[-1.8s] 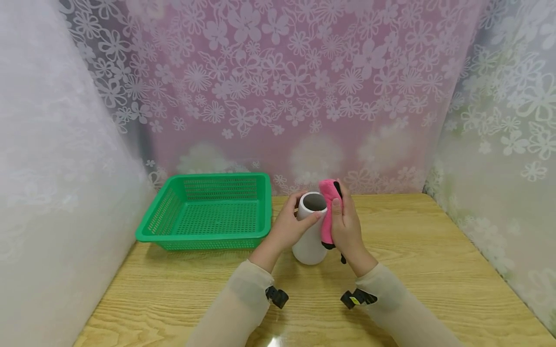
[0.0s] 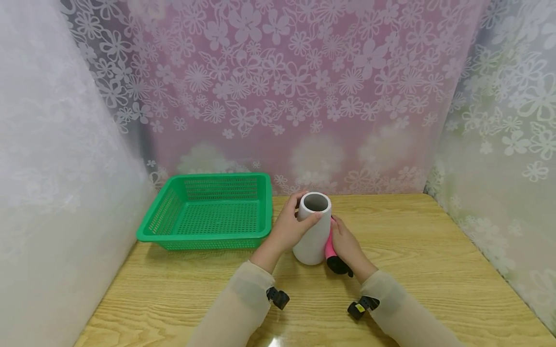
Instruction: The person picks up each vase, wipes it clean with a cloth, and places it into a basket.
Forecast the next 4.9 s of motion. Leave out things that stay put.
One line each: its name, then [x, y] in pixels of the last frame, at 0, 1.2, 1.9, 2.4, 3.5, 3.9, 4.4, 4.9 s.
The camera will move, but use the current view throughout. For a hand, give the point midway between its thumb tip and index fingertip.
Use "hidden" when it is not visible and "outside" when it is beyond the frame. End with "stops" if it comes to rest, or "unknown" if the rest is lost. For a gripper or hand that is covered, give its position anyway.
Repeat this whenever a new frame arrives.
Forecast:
pink and black cloth: [333, 247] [342, 252] [349, 231] [346, 220] [330, 214] [331, 214] [332, 215] [332, 232]
right hand: [337, 215] [339, 224] [352, 202] [351, 191] [342, 191] [341, 190] [341, 192] [339, 202]

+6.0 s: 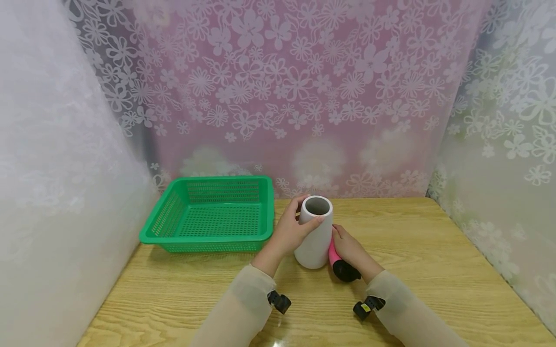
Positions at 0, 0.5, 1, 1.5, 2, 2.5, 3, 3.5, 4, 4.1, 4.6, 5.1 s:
pink and black cloth: [336, 254] [337, 256] [341, 257] [348, 248] [350, 233] [348, 218] [336, 213] [330, 211] [332, 214] [332, 214] [334, 219] [333, 227]
right hand: [338, 225] [337, 225] [338, 228] [348, 221] [354, 204] [354, 188] [346, 187] [341, 191] [344, 191] [344, 192] [345, 194] [341, 203]

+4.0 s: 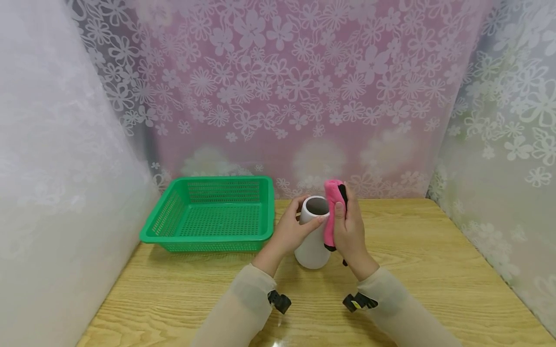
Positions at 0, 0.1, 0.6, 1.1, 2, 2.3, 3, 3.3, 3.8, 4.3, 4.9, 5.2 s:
pink and black cloth: [333, 214] [333, 214] [335, 219] [333, 228] [335, 252] [336, 255] [338, 256] [339, 256] [343, 256] [349, 249] [354, 238] [355, 237]
right hand: [345, 192] [345, 192] [345, 195] [342, 203] [338, 220] [338, 224] unknown

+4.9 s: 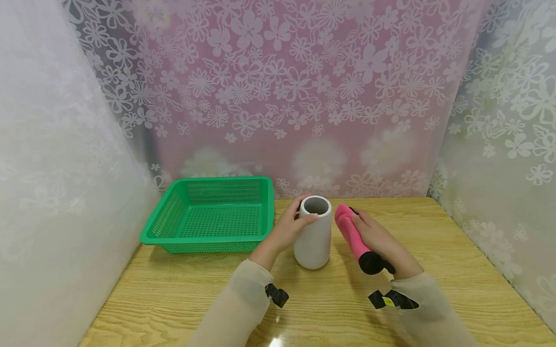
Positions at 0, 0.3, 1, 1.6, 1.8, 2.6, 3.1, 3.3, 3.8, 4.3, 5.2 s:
pink and black cloth: [354, 238] [355, 237] [356, 235] [357, 233] [357, 232] [349, 222] [340, 213] [334, 213] [328, 213] [330, 216] [329, 243]
right hand: [356, 210] [356, 208] [359, 206] [361, 204] [361, 203] [356, 193] [350, 188] [345, 188] [338, 192] [339, 192] [334, 210]

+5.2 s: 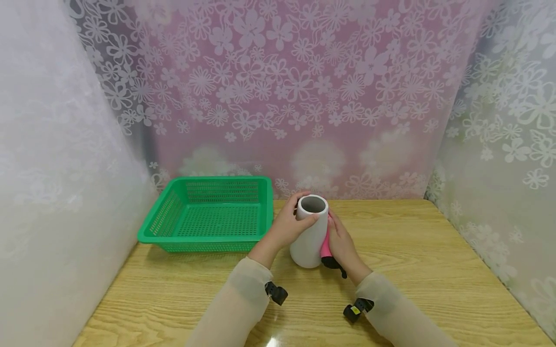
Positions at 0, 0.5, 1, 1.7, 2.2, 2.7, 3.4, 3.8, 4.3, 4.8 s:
pink and black cloth: [328, 244] [329, 252] [335, 251] [342, 233] [343, 227] [342, 216] [334, 209] [326, 210] [327, 210] [329, 214]
right hand: [333, 211] [331, 221] [332, 222] [343, 205] [344, 197] [347, 186] [340, 182] [334, 189] [336, 190] [339, 191]

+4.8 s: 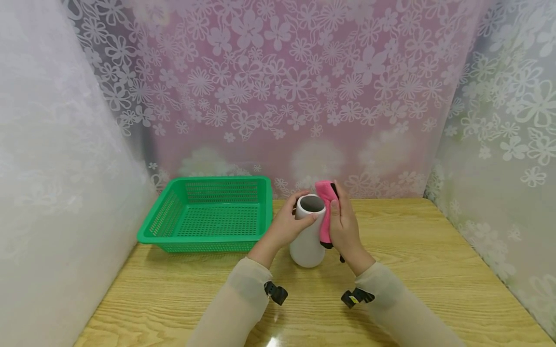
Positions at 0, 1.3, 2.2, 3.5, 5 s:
pink and black cloth: [328, 213] [328, 247] [332, 253] [343, 226] [323, 207]
right hand: [337, 190] [332, 215] [331, 224] [347, 196] [334, 186]

